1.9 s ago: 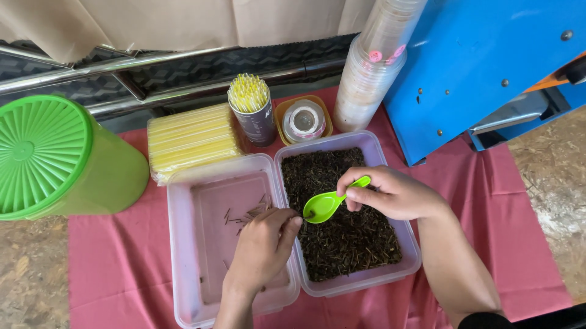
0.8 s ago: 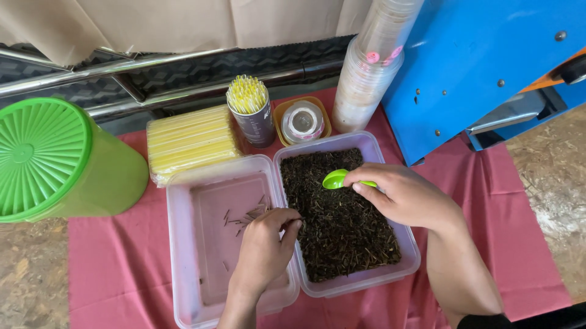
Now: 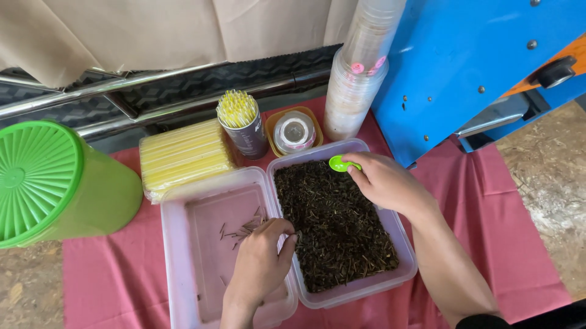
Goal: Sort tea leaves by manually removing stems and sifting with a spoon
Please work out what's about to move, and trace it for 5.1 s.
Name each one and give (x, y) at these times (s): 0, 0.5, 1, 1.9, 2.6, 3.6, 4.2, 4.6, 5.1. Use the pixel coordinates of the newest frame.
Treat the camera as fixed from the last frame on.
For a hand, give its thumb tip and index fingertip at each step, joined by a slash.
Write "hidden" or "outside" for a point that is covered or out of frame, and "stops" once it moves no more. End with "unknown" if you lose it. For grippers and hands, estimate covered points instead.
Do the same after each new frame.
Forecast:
green plastic spoon: (342, 164) (338, 175) (341, 184) (337, 198) (332, 195) (325, 206) (323, 209) stops
left hand: (291, 239)/(292, 236) (290, 243)/(292, 240) (290, 243)/(292, 240) (289, 244)/(292, 240) (290, 243)/(293, 240) (244, 241)/(244, 241) (286, 244)/(284, 229) (305, 252)/(305, 236) (312, 255)/(312, 227)
right hand: (350, 169)/(343, 158) (347, 175)/(335, 169) (347, 177)/(340, 178) (347, 191)/(338, 193) (345, 199)/(334, 192) (335, 208)/(326, 202) (334, 210)/(323, 204) stops

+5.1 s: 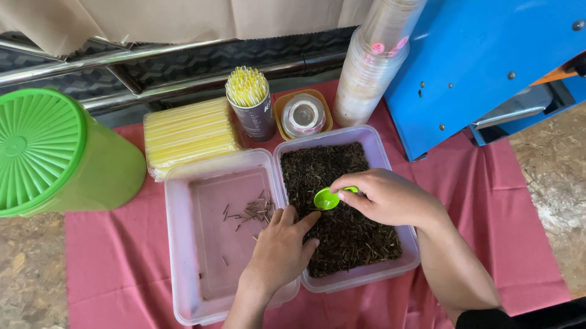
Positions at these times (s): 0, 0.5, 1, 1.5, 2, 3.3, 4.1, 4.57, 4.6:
green plastic spoon: (330, 197) (328, 197) (330, 194) (329, 195) (323, 204) (329, 185) (327, 194) (322, 196) (323, 196)
left hand: (316, 240)/(318, 212) (318, 242)/(318, 209) (315, 238)/(308, 190) (306, 219)/(303, 198) (307, 213)/(297, 223) (263, 207)/(273, 206) (242, 211)/(242, 218) (307, 235)/(307, 219) (308, 236)/(308, 219)
right hand: (339, 195)/(330, 193) (337, 193)/(327, 193) (341, 184)/(332, 186) (343, 182)/(333, 187) (342, 199)/(328, 197) (341, 189)/(332, 179) (335, 196)/(328, 191) (330, 197)/(323, 192) (330, 197)/(322, 192)

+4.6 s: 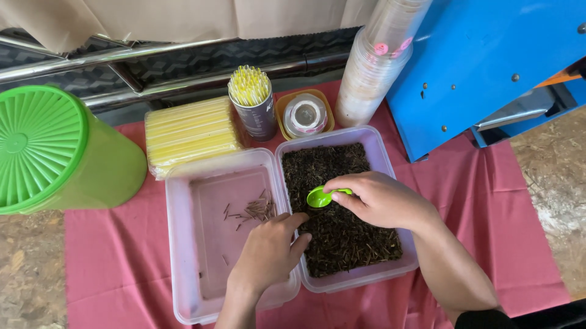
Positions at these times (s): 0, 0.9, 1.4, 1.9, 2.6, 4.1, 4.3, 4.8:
left hand: (308, 236)/(308, 219) (304, 236)/(303, 222) (306, 240)/(307, 223) (309, 239)/(310, 212) (305, 216)/(298, 219) (300, 214)/(294, 220) (299, 216)/(291, 214) (305, 220)/(309, 214)
right hand: (331, 197)/(323, 192) (332, 194)/(328, 195) (331, 195)/(327, 199) (331, 189)/(325, 194) (339, 182)/(328, 184) (338, 200)/(325, 198) (337, 199)/(325, 199) (340, 195)/(327, 194)

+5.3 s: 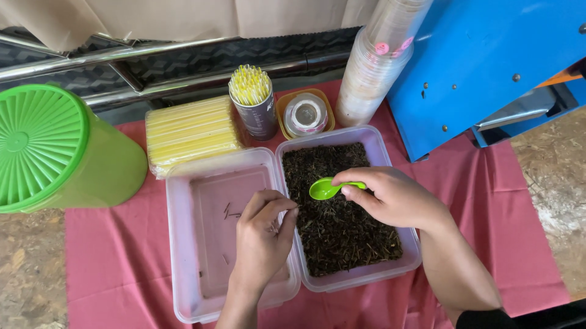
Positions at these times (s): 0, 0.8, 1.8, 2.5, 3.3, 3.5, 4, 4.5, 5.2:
green plastic spoon: (330, 187) (328, 199) (333, 191) (333, 193) (331, 201) stops
left hand: (293, 208)/(296, 206) (284, 214)/(288, 212) (253, 211)/(252, 210) (246, 209)/(245, 210) (310, 231)/(312, 227) (310, 232)/(312, 227) (309, 234)/(311, 227) (310, 233)/(311, 219) (313, 234)/(312, 221)
right hand: (343, 193)/(332, 183) (335, 200)/(329, 197) (344, 188)/(336, 186) (346, 192)/(336, 188) (334, 197)/(330, 196) (333, 198)/(330, 198) (330, 201)/(323, 202) (332, 192)/(324, 196) (331, 188)/(326, 192)

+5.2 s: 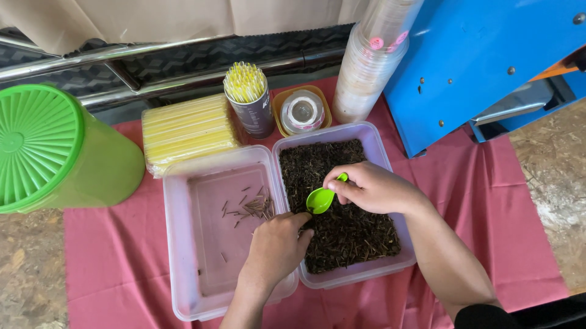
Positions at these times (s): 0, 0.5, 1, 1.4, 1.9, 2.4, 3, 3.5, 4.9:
green plastic spoon: (323, 198) (326, 194) (324, 193) (322, 198) (342, 169) (323, 197) (334, 183) (338, 172) (334, 181)
thin dark tea stem: hidden hidden hidden hidden hidden (272, 204) (277, 205) (286, 213) (289, 219)
left hand: (310, 231)/(309, 219) (309, 227)/(311, 202) (304, 210)/(299, 212) (302, 212)/(296, 222) (294, 210)/(293, 213) (267, 212)/(271, 208) (272, 212)/(277, 210) (281, 217)/(281, 221) (286, 219)/(285, 226)
right hand: (328, 185)/(323, 189) (332, 180)/(327, 184) (338, 175)/(328, 182) (336, 182)/(327, 189) (355, 170)/(342, 164) (336, 196)/(325, 192) (345, 184)/(336, 181) (351, 174)/(341, 166) (345, 165)/(336, 171)

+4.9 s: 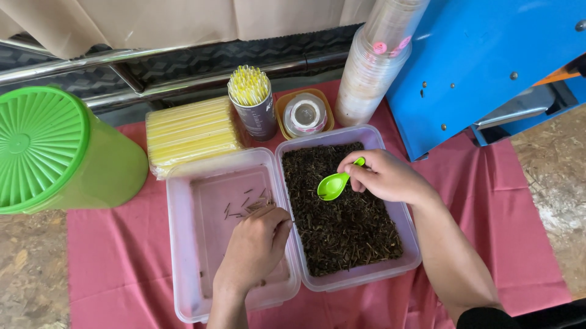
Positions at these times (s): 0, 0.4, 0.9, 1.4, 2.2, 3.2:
green plastic spoon: (336, 184) (337, 179) (333, 181) (324, 185) (321, 191) (337, 172)
thin dark tea stem: (291, 222) (290, 221) (276, 213) (246, 216) (197, 220) (197, 220)
left hand: (288, 222)/(287, 229) (286, 222)/(286, 227) (270, 222)/(274, 216) (234, 214)/(237, 220) (292, 218)/(292, 215) (293, 214)/(290, 227)
right hand: (347, 168)/(338, 174) (350, 164)/(340, 171) (351, 165)/(338, 172) (342, 170)/(330, 175) (341, 177)/(327, 181) (351, 172)/(339, 165)

